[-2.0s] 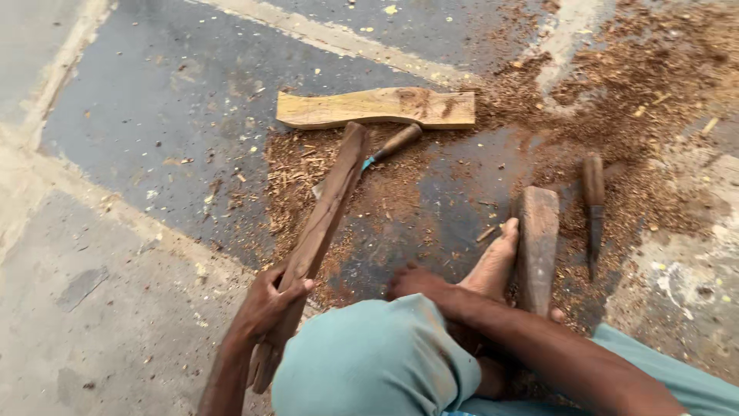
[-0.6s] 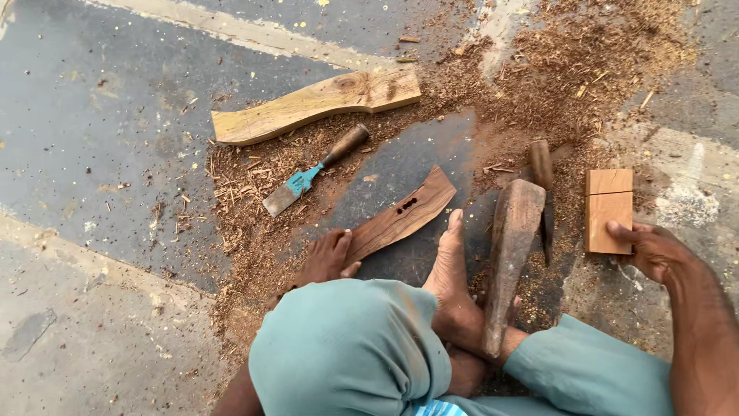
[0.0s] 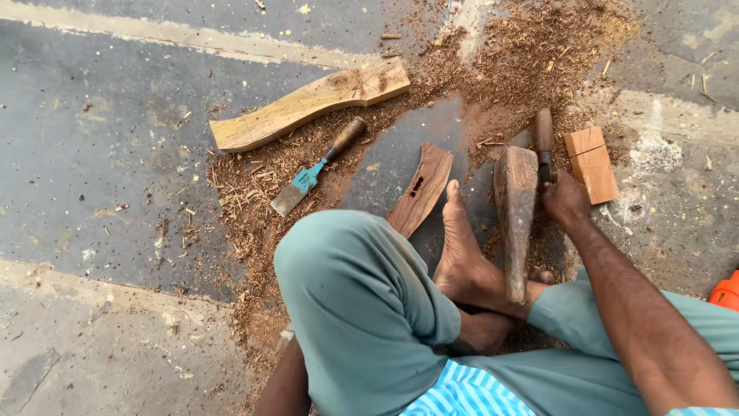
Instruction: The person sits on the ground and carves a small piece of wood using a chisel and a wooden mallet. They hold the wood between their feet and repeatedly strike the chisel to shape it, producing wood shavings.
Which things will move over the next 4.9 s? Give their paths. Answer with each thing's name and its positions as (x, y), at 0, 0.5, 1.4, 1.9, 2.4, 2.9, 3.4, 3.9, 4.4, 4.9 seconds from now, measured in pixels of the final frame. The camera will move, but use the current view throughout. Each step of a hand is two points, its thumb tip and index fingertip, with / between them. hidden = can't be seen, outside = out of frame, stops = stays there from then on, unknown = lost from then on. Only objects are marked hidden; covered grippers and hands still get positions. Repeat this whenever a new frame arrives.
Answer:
club-shaped wooden mallet: (516, 214) (522, 224) (455, 265) (455, 265) (455, 265) (483, 301) (519, 238) (540, 198) (496, 151) (511, 247)
narrow dark-bladed chisel with wooden handle: (544, 148) (544, 148) (544, 148) (567, 157) (439, 134) (429, 144) (415, 158) (437, 161) (435, 169) (384, 142)
left hand: (353, 253)/(346, 236) (398, 217)/(396, 214) (398, 223)/(401, 212) (386, 154)/(389, 144) (474, 135)/(470, 116) (459, 152)/(442, 127) (442, 165)/(434, 160) (458, 173)/(447, 164) (458, 185)/(446, 168) (415, 142)/(407, 143)
right hand: (546, 185)/(550, 183) (519, 213)/(514, 209) (536, 229)/(545, 230) (559, 188)/(580, 185) (466, 192)/(471, 167) (482, 334)/(489, 297) (505, 292)/(546, 222) (496, 243)/(517, 194) (479, 209)/(511, 117) (509, 276)/(544, 236)

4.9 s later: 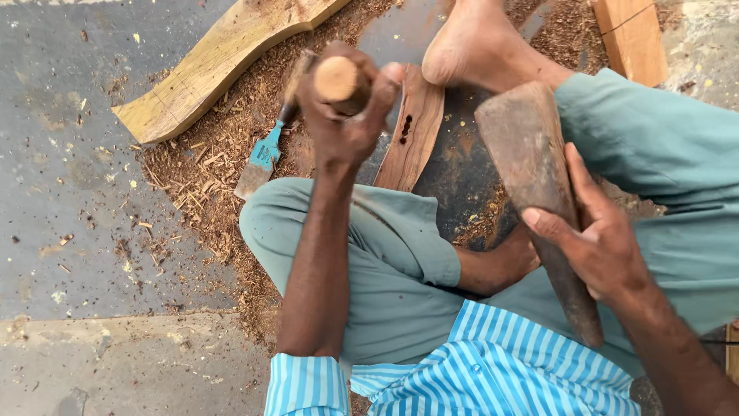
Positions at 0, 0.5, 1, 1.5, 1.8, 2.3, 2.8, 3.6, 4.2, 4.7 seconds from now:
club-shaped wooden mallet: (537, 185) (567, 165) (667, 116) (584, 157) (571, 160) (571, 164) (533, 138) (455, 87) (540, 118) (546, 124)
narrow dark-bladed chisel with wooden handle: (344, 89) (402, 96) (462, 108) (387, 64) (362, 80) (328, 93) (342, 117) (363, 152) (379, 91) (411, 99)
left hand: (389, 74)/(377, 77) (441, 85)/(423, 87) (493, 117)/(482, 98) (416, 77)/(389, 48) (387, 58)/(383, 73) (338, 65)/(318, 63) (402, 108)/(359, 83) (394, 113)/(375, 93) (415, 88)/(401, 90) (441, 111)/(434, 101)
right hand: (536, 216)/(573, 151) (568, 230)/(620, 144) (566, 197)/(682, 68) (571, 217)/(640, 127) (564, 216)/(628, 123) (557, 215)/(619, 124) unknown

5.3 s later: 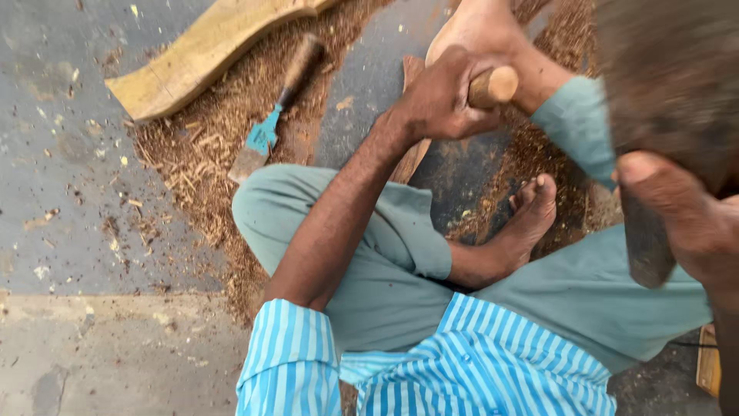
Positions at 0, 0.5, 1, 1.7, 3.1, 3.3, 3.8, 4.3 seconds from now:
club-shaped wooden mallet: (664, 116) (609, 163) (480, 240) (484, 231) (527, 195) (678, 109) (508, 73) (600, 153)
narrow dark-bladed chisel with wooden handle: (487, 90) (460, 116) (436, 114) (323, 59) (378, 62) (425, 87) (409, 72) (448, 68)
left hand: (495, 116)/(501, 90) (469, 142)/(452, 126) (478, 107)/(462, 101) (382, 79)/(351, 49) (406, 55)/(399, 39) (455, 84)/(448, 70) (446, 76)/(430, 48) (490, 82)/(474, 54)
right hand: (563, 178)/(608, 65) (587, 211)/(644, 140) (477, 250)/(496, 213) (477, 233)/(498, 196) (527, 213)/(551, 151) (590, 179)/(607, 119) (519, 170)/(569, 28) (580, 200)/(632, 120)

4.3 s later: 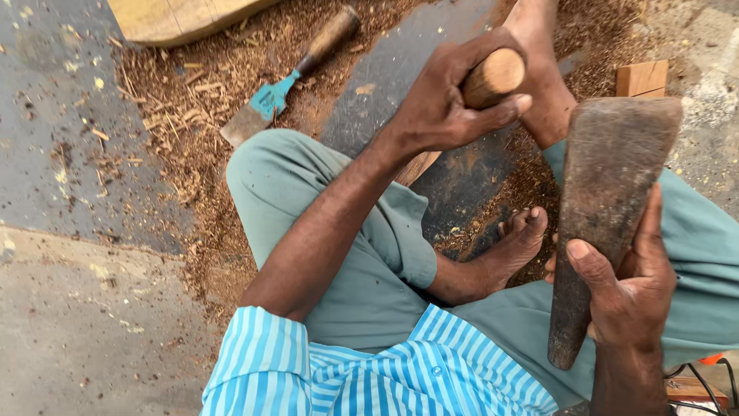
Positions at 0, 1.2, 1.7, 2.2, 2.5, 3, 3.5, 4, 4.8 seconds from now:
club-shaped wooden mallet: (603, 202) (576, 206) (616, 183) (660, 223) (649, 231) (648, 231) (650, 225) (709, 218) (649, 140)
narrow dark-bladed chisel with wooden handle: (487, 83) (476, 118) (461, 91) (473, 81) (496, 87) (497, 91) (453, 57) (454, 76) (452, 102)
left hand: (526, 108)/(515, 76) (506, 117)/(489, 108) (496, 115)/(495, 92) (515, 104)/(494, 94) (535, 107)/(520, 93) (527, 107)/(513, 95) (497, 91)/(490, 75) (490, 98)/(480, 87) (478, 116)/(465, 102)
right hand: (577, 242)/(637, 179) (557, 233)/(601, 181) (582, 251)/(587, 186) (609, 287)/(623, 234) (602, 286)/(625, 253) (606, 285)/(625, 251) (602, 284)/(623, 251) (651, 257)/(665, 221) (574, 221)/(704, 157)

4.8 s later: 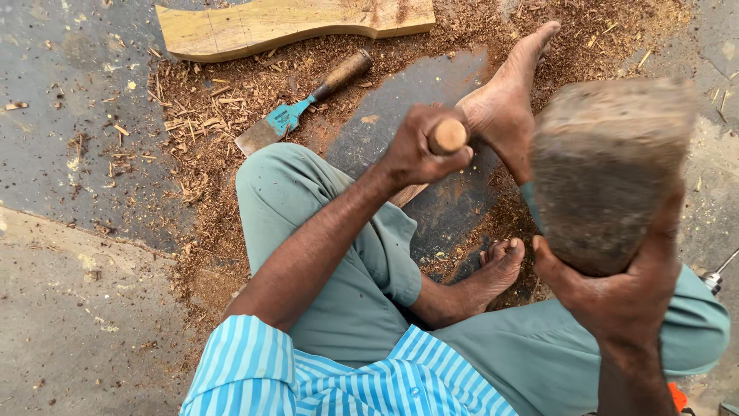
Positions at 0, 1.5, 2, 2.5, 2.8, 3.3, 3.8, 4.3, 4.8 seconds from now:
club-shaped wooden mallet: (606, 179) (563, 126) (552, 189) (478, 257) (500, 261) (628, 215) (514, 149) (555, 133) (536, 204)
narrow dark-bladed chisel with wooden handle: (446, 138) (453, 135) (448, 135) (418, 113) (447, 115) (482, 130) (457, 139) (433, 147) (460, 100)
left hand: (467, 151)/(456, 139) (473, 160)/(477, 132) (481, 139)/(465, 134) (486, 136)/(456, 140) (482, 131)/(458, 133) (502, 148)/(492, 139) (481, 161)/(477, 145) (463, 160)/(445, 154) (470, 129)/(460, 124)
right hand: (547, 248)/(649, 195) (528, 202)/(595, 116) (516, 239)/(590, 165) (462, 281)/(480, 257) (479, 292)/(493, 265) (560, 266)/(581, 245) (541, 220)/(580, 146) (521, 191)/(581, 120) (509, 243)/(583, 162)

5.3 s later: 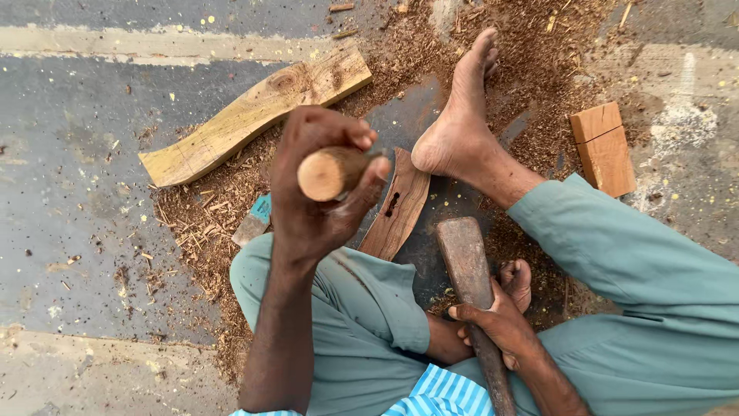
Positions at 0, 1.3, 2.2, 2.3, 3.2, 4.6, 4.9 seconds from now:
club-shaped wooden mallet: (473, 289) (468, 293) (472, 217) (453, 200) (423, 188) (573, 211) (578, 208)
narrow dark-bladed chisel with wooden handle: (337, 171) (386, 261) hidden hidden hidden (447, 258) (467, 253)
left hand: (393, 164)/(367, 149) (409, 240)/(400, 250) (380, 185)/(376, 186) (381, 180)/(377, 181) (397, 176)/(387, 178) (493, 268)/(469, 277) (514, 264)/(497, 267)
right hand: (455, 308)/(467, 278) (456, 313)/(473, 289) (465, 209)/(420, 168) (458, 224)/(435, 155) (447, 212)/(413, 140) (546, 248)/(562, 209) (551, 253)/(568, 212)

